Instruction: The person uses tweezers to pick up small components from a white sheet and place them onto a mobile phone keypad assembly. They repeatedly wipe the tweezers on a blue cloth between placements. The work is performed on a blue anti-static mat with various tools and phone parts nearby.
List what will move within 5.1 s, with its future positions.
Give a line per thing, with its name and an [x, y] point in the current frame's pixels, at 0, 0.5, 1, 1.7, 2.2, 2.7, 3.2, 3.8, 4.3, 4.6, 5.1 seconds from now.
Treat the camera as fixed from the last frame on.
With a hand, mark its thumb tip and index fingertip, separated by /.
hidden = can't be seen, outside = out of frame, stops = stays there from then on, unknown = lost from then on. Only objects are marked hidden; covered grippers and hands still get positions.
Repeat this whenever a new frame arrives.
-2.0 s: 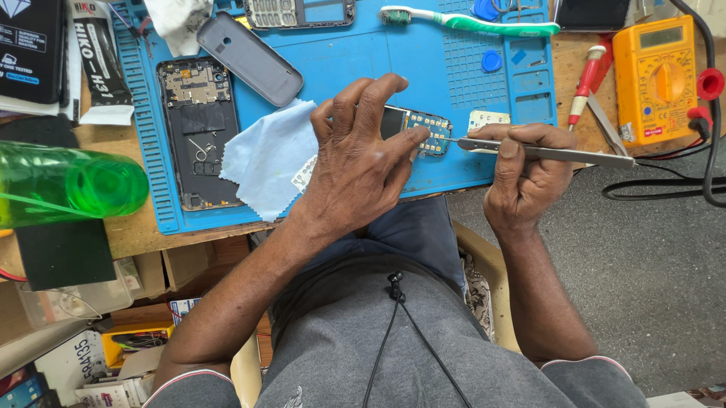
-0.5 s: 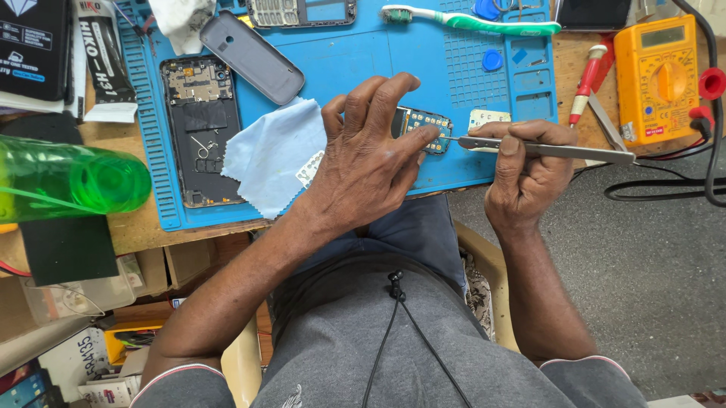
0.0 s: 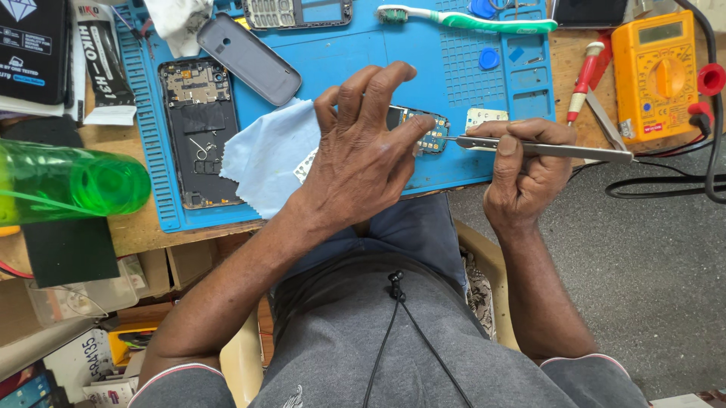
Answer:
metal tweezers: [540, 148] [537, 146] [536, 139] [538, 140] [541, 138] stops
left hand: [413, 152]/[428, 129] [404, 158]/[418, 138] [400, 160]/[416, 138] [402, 161]/[418, 140] [401, 160]/[419, 138] [402, 160]/[420, 139] [403, 161]/[421, 139] [406, 162]/[424, 140] [408, 160]/[426, 140] [408, 161]/[426, 140] [405, 155]/[424, 134]
right hand: [510, 136]/[520, 133] [511, 139]/[523, 131] [513, 133]/[522, 126] [516, 135]/[525, 126] stops

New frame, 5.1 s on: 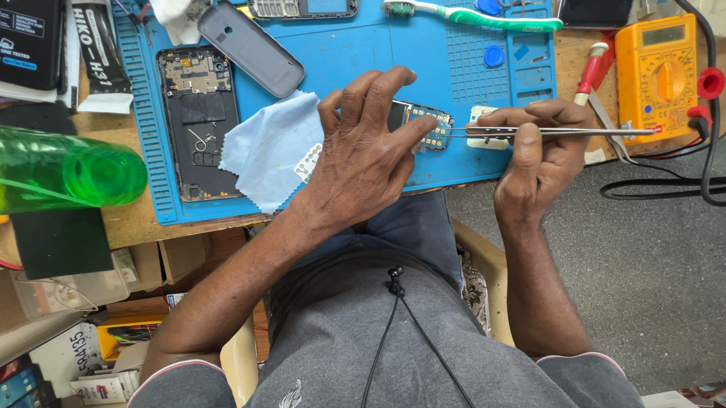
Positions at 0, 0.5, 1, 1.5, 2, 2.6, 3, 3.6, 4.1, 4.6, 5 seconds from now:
metal tweezers: [550, 131] [548, 161] [349, 217] [315, 238] [321, 240] [382, 236] [325, 240] [319, 243] [314, 246] [320, 252] [328, 252]
light blue cleaning cloth: [272, 148] [272, 148] [272, 148] [273, 146] [283, 140] [284, 139] [284, 139] [284, 139] [284, 139] [281, 138] [292, 138]
left hand: [411, 150]/[431, 129] [328, 164]/[330, 142] [242, 204]/[226, 190] [246, 195]/[237, 190] [259, 217]/[262, 187] [246, 215]/[250, 184] [237, 227]/[233, 205] [252, 227]/[248, 204] [258, 228]/[251, 198] [266, 228]/[262, 197] [281, 228]/[272, 192]
right hand: [529, 129]/[537, 121] [529, 153]/[540, 143] [334, 217]/[332, 206] [305, 240]/[297, 231] [313, 241]/[300, 230] [363, 228]/[355, 212] [315, 252]/[303, 230] [317, 247]/[295, 233] [312, 257]/[292, 239] [315, 255]/[294, 239] [324, 253]/[300, 237]

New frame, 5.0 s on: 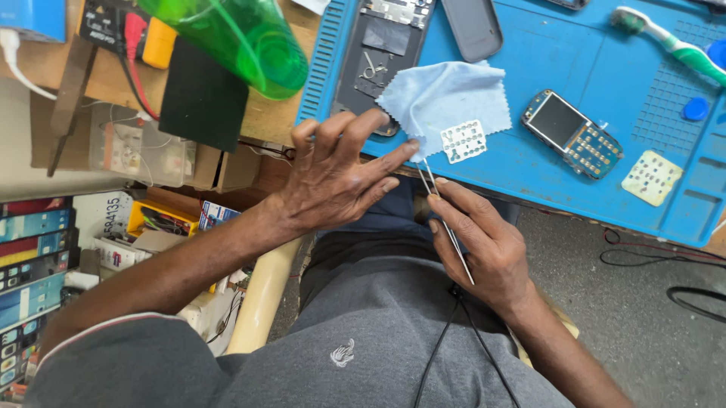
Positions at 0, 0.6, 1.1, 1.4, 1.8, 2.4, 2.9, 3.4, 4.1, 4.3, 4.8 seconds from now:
metal tweezers: [446, 221] [449, 234] [665, 245] [529, 203] [513, 190] [509, 185] [516, 185] [508, 179] [454, 202] [451, 205] [459, 215]
light blue cleaning cloth: [445, 101] [418, 103] [428, 98] stops
white keypad dome sheet: [463, 142] [463, 142] [463, 142] [446, 137] [447, 139] [445, 140] [446, 140] [455, 143] [443, 143] stops
left hand: [398, 181]/[411, 143] [380, 187]/[389, 141] [391, 164]/[395, 142] [437, 186]/[443, 149] [440, 197]/[447, 149] [439, 197]/[447, 148] [439, 201]/[445, 152] [434, 201]/[442, 153] [387, 168]/[366, 155] [389, 159]/[379, 150] [397, 178]/[405, 143]
right hand: [434, 221]/[432, 195] [445, 243]/[443, 218] [632, 229]/[641, 216] [494, 187]/[512, 172] [482, 173]/[496, 158] [480, 172]/[493, 157] [484, 168]/[496, 157] [478, 165]/[488, 153] [429, 192]/[433, 181] [431, 195]/[432, 187] [439, 199]/[434, 191]

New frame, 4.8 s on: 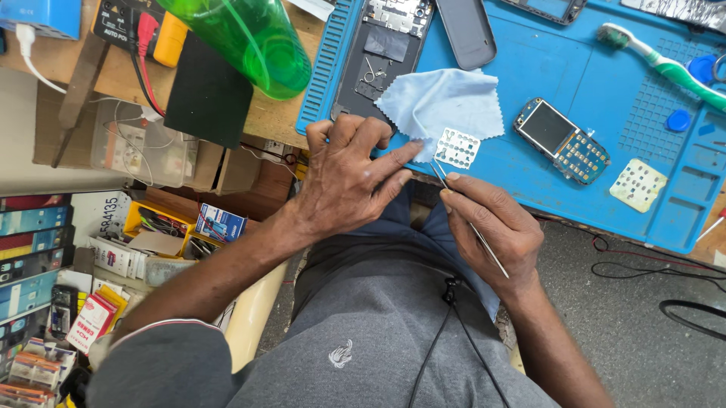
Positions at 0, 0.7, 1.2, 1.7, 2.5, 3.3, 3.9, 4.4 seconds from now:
metal tweezers: [468, 218] [521, 220] [526, 216] [538, 213] [513, 220] [464, 209] [460, 203] [475, 201]
left hand: [410, 179]/[420, 146] [410, 184]/[418, 136] [410, 187]/[419, 140] [404, 139]/[431, 128] [377, 150]/[396, 142] [389, 159]/[401, 149] [385, 158]/[399, 146] [401, 154]/[404, 139]
right hand: [449, 202]/[446, 193] [497, 200]/[502, 191] [504, 200]/[511, 193] [517, 199]/[527, 193] [486, 197]/[493, 187] [448, 200]/[447, 192] [441, 195]/[443, 187] [453, 191]/[458, 182]

